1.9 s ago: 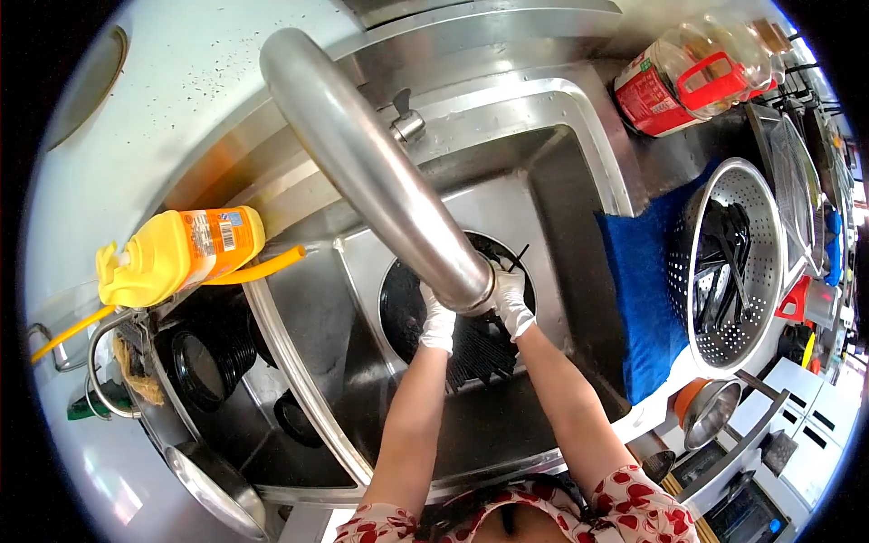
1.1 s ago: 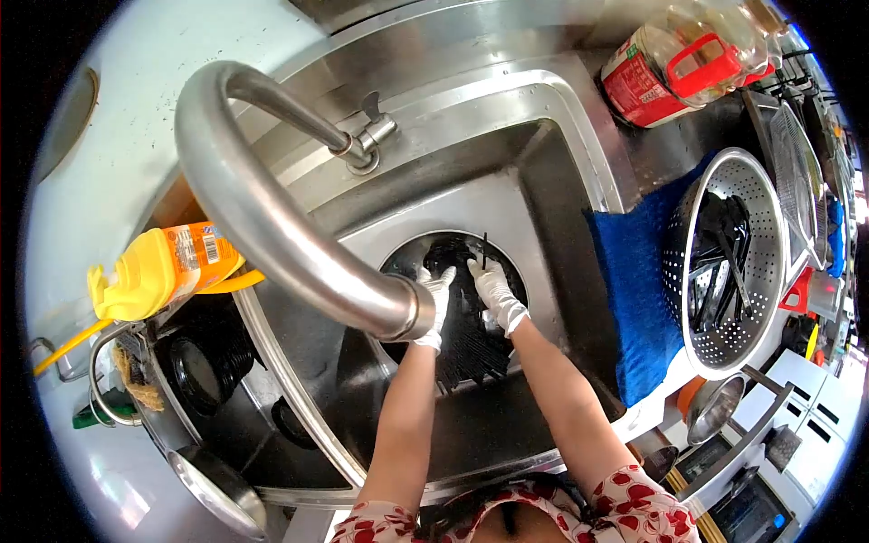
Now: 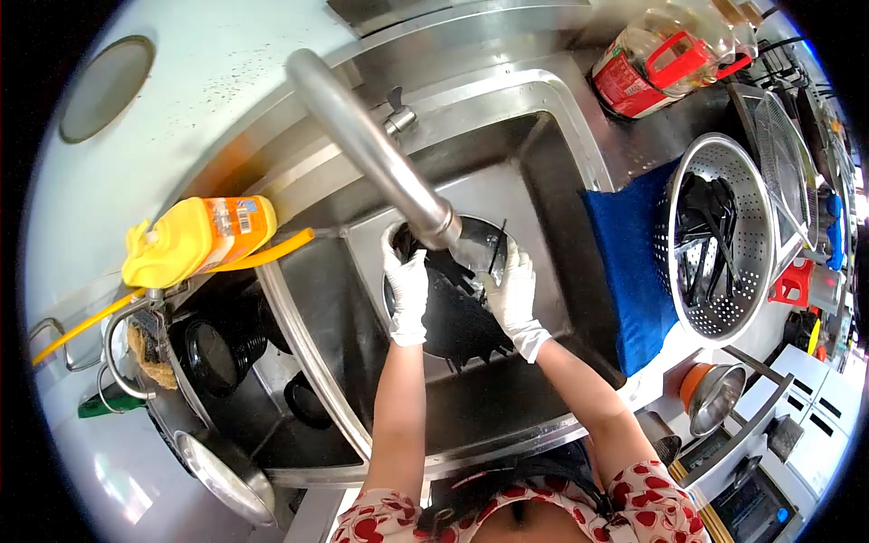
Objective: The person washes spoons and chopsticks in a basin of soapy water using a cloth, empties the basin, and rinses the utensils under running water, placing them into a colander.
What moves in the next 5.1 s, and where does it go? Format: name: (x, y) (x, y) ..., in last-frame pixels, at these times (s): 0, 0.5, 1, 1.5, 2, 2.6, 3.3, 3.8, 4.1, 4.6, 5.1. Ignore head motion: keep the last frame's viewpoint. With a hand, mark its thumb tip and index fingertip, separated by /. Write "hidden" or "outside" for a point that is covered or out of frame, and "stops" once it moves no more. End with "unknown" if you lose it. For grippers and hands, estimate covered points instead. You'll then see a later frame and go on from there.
bunch of black spoons: (433, 262) (442, 284) (732, 243) (700, 234) (743, 270) hidden hidden hidden hidden hidden hidden
bundle of black chopsticks: (459, 326) (459, 326) (459, 326) (459, 326) (459, 326) (453, 312) (461, 289) (455, 287) stops
left hand: (423, 244)/(405, 223) (429, 268)/(424, 230) (595, 271)/(594, 242) (656, 255)/(661, 240) (467, 267)/(454, 251) (442, 300)/(421, 303) (439, 299)/(433, 306) (449, 302)/(443, 304) (458, 304)/(452, 297) (433, 285)/(429, 280) (432, 285)/(432, 275)
right hand: (483, 276)/(511, 240) (472, 340)/(472, 347) (737, 295)/(750, 284) (689, 277)/(715, 268) (727, 314)/(749, 292) (490, 291)/(483, 279) (545, 312)/(544, 282) (735, 287)/(750, 265) (506, 291)/(509, 264) (458, 269)/(468, 264) (457, 253)/(453, 252)

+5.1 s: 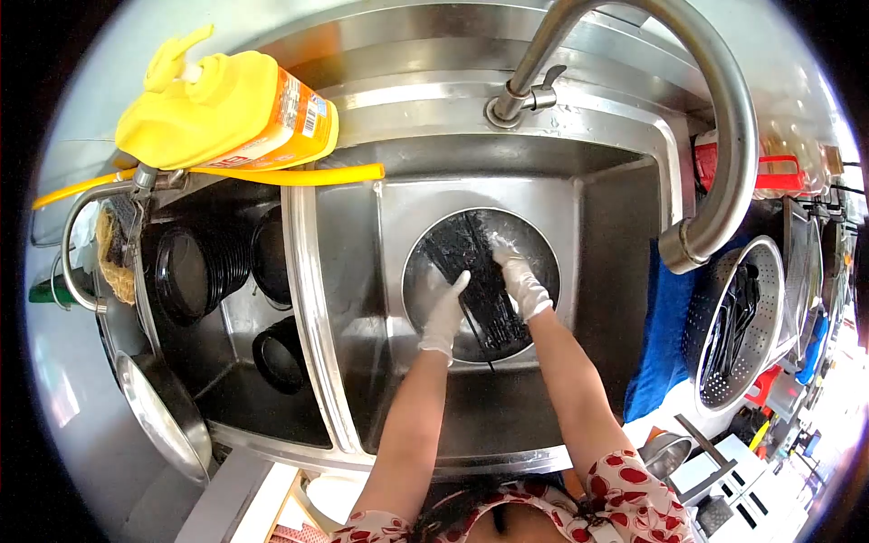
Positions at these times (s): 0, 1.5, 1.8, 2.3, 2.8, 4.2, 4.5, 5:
bundle of black chopsticks: (477, 285) (476, 286) (473, 286) (486, 308) (486, 308) (478, 279) (471, 280) (488, 315)
left hand: (463, 275)/(462, 264) (461, 274)/(452, 266) (456, 273)/(445, 272) (483, 256)/(479, 244) (520, 349)/(534, 342) (462, 278)/(455, 284) (487, 304)/(487, 309) (494, 345)/(496, 348)
right hand: (492, 251)/(486, 248) (488, 267)/(487, 263) (493, 264)/(489, 261) (492, 272)/(484, 271) (505, 268)/(500, 265) (498, 278)/(498, 276) (479, 319)/(475, 315) (492, 352)/(469, 315)

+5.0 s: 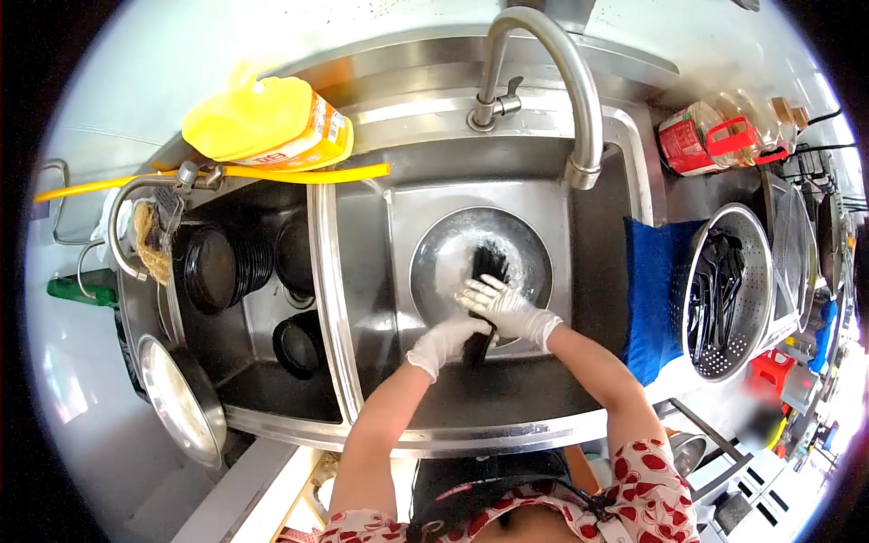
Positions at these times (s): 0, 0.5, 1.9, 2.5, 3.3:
bundle of black chopsticks: (485, 299) (481, 281) (483, 279) (476, 272) (475, 275)
left hand: (491, 323)/(493, 328) (456, 244)/(462, 248) (432, 237)/(449, 235) (429, 237)/(455, 238) (469, 265)/(469, 264)
right hand: (490, 331)/(467, 297) (470, 293)/(474, 285) (437, 238)/(452, 225) (475, 235)/(489, 222) (477, 283)/(476, 277)

